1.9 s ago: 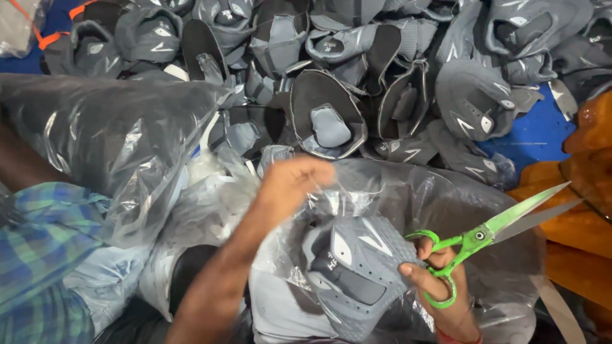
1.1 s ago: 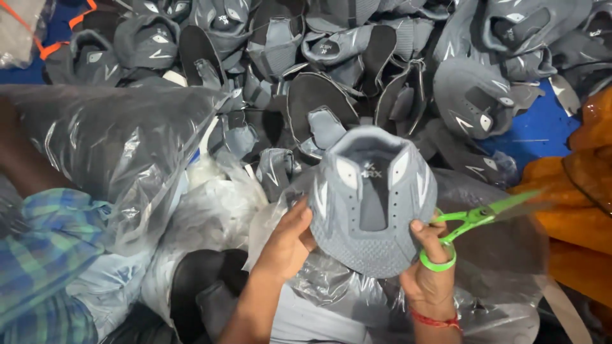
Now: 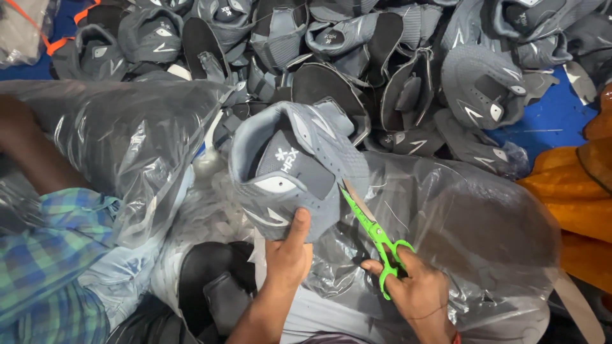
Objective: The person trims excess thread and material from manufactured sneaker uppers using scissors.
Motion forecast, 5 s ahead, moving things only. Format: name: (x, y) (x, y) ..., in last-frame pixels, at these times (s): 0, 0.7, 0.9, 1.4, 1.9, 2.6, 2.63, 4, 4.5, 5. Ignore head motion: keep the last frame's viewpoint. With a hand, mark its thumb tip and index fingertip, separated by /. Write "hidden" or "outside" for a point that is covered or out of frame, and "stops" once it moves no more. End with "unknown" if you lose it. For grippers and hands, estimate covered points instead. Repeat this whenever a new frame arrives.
green-handled scissors: (378, 234) (382, 232) (391, 234) (411, 223) (369, 203) (395, 189) (395, 190) (375, 245) (434, 208) (425, 196)
grey sneaker upper: (298, 172) (306, 173) (317, 177) (347, 188) (340, 199) (335, 195) (335, 195) (326, 181) (354, 217) (348, 230)
left hand: (304, 215)/(292, 189) (301, 213)/(287, 181) (308, 206)/(298, 183) (356, 231)/(344, 202) (345, 227)/(349, 212) (324, 210)/(327, 196) (327, 212)/(329, 197) (319, 205)/(318, 197) (320, 237)/(326, 221) (308, 244)/(317, 222)
right hand: (371, 264)/(393, 256) (374, 259)/(394, 255) (377, 263)/(390, 249) (362, 240)/(378, 232) (345, 226)/(355, 219) (354, 219)/(365, 215) (354, 220)/(365, 217) (369, 274)/(398, 266) (414, 245)/(409, 247) (390, 239)/(387, 233)

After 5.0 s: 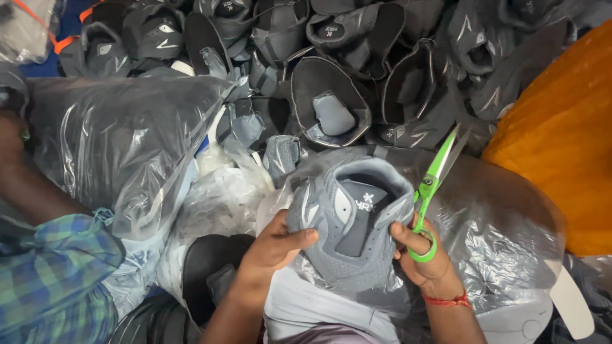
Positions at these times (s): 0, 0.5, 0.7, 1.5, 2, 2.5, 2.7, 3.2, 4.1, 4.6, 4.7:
green-handled scissors: (429, 183) (431, 182) (418, 188) (442, 180) (387, 214) (372, 217) (374, 220) (446, 180) (399, 232) (393, 231) (393, 233)
grey sneaker upper: (352, 220) (357, 215) (345, 218) (321, 207) (289, 184) (286, 183) (293, 186) (357, 213) (315, 147) (326, 156) (326, 156)
left hand: (311, 234)/(320, 213) (349, 230)/(334, 192) (341, 222)/(321, 216) (337, 218)/(317, 224) (291, 189)/(274, 196) (290, 191)/(273, 198) (292, 190)/(275, 195) (315, 174)/(333, 165) (304, 189)/(310, 188) (313, 193)/(319, 188) (314, 193)/(318, 189)
right hand: (395, 228)/(391, 222) (396, 218)/(392, 214) (384, 229)/(383, 233) (370, 214)/(388, 204) (366, 243)/(384, 230) (358, 245)/(390, 243) (362, 248)/(386, 244) (396, 236)/(396, 221) (389, 269)/(416, 260) (387, 264)/(418, 258) (385, 266)/(416, 259)

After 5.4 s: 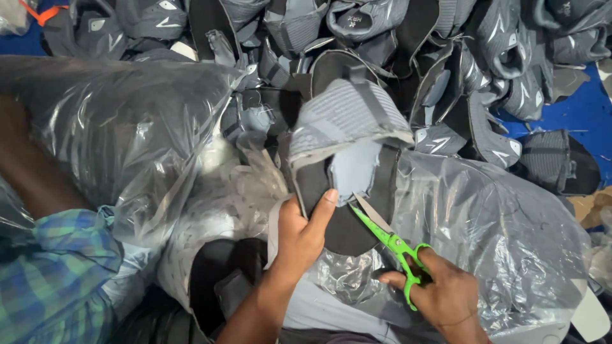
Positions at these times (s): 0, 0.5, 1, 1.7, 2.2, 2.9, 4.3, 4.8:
green-handled scissors: (395, 244) (393, 244) (396, 245) (529, 201) (519, 205) (495, 200) (480, 200) (467, 205)
grey sneaker upper: (347, 164) (358, 170) (371, 172) (434, 194) (437, 186) (421, 193) (391, 209) (384, 215)
left hand: (332, 194)/(334, 201) (335, 192)/(340, 193) (342, 191)/(348, 200) (415, 194)/(401, 159) (428, 246)/(424, 234) (424, 196)/(401, 152) (395, 225)/(388, 202) (392, 206)/(392, 203)
right hand: (386, 278)/(418, 265) (386, 273)/(420, 267) (390, 276)/(423, 268) (461, 221)/(465, 210) (465, 215)/(464, 201) (442, 224)/(445, 206) (431, 222)/(428, 206) (418, 228)/(416, 213)

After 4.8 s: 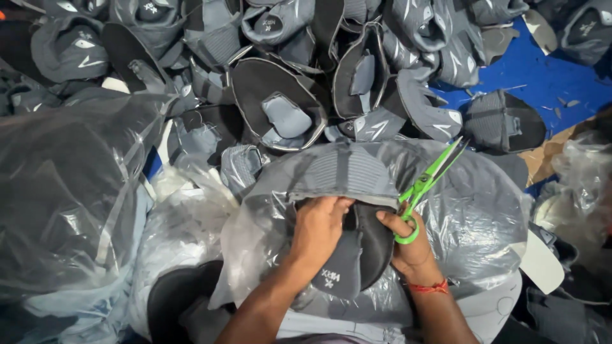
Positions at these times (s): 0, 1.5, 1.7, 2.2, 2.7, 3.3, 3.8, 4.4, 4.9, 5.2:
green-handled scissors: (423, 183) (424, 180) (432, 183) (443, 183) (434, 181) (428, 190) (461, 186) (438, 211) (456, 194) (451, 200)
grey sneaker upper: (344, 210) (353, 201) (358, 203) (376, 185) (362, 201) (346, 212) (331, 212) (324, 203) (317, 204) (297, 191)
left hand: (347, 200)/(348, 196) (292, 199)/(293, 183) (320, 219)/(303, 187) (241, 182)/(230, 160) (361, 223)/(355, 195) (314, 204)/(309, 176) (306, 202)/(301, 180) (297, 197)/(290, 185) (283, 199)/(276, 184) (262, 190)/(259, 187)
right hand: (381, 215)/(378, 201) (388, 207)/(378, 199) (395, 203)/(383, 193) (404, 201)/(393, 183) (388, 217)/(389, 189) (381, 228)/(389, 209) (400, 208)/(413, 205) (370, 235)/(395, 215) (403, 211)/(417, 208) (402, 221)/(413, 218)

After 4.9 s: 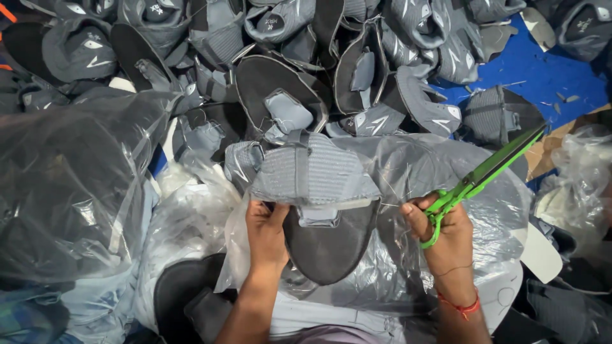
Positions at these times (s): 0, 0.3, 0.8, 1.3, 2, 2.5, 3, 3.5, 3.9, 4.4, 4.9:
green-handled scissors: (461, 191) (456, 197) (453, 199) (392, 243) (375, 231) (380, 225) (400, 221) (415, 213) (442, 204) (427, 184) (429, 177)
grey sneaker upper: (320, 203) (300, 189) (314, 205) (272, 175) (297, 192) (304, 186) (304, 189) (305, 190) (352, 207) hidden hidden
left hand: (286, 198)/(279, 183) (265, 189)/(262, 186) (278, 202)/(271, 187) (239, 177)/(238, 166) (263, 189)/(261, 174) (277, 193)/(279, 175) (274, 192)/(276, 177) (272, 194)/(270, 183) (321, 219)/(310, 193) (475, 325)/(486, 295) (260, 89)/(212, 59)
right hand: (407, 209)/(421, 206) (406, 219)/(417, 216) (396, 211)/(413, 215) (375, 292)/(375, 268) (351, 278)/(372, 251) (354, 259)/(381, 253) (370, 250)/(398, 242) (391, 249)/(391, 242) (383, 225)/(394, 223) (401, 202)/(391, 208) (399, 199)/(391, 203)

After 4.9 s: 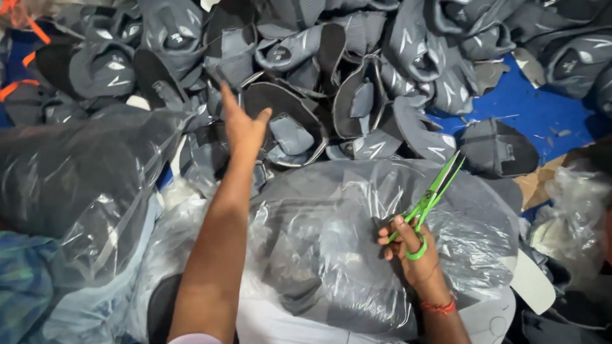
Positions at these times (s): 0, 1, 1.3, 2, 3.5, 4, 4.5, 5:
green-handled scissors: (427, 200) (457, 205) (466, 206) (445, 212) (391, 218) (396, 212) (365, 244) (338, 226)
grey sneaker upper: (285, 126) (381, 107) (353, 103) (332, 122) (304, 157) (298, 165) (284, 166) (255, 174)
grey sneaker upper: (359, 98) (453, 222) (398, 216) (366, 138) stops
left hand: (271, 111)/(229, 83) (355, 110)/(378, 76) (303, 115)/(339, 57) (291, 133)/(353, 107) (321, 179)/(308, 170) (303, 170)/(290, 145) (265, 159)/(260, 130) (235, 170)/(233, 138)
right hand: (399, 220)/(391, 224) (416, 212)/(403, 217) (454, 206)/(438, 210) (427, 238)/(408, 239) (408, 266)/(366, 255) (386, 252)/(385, 255) (422, 269)/(366, 300) (356, 251)/(346, 278)

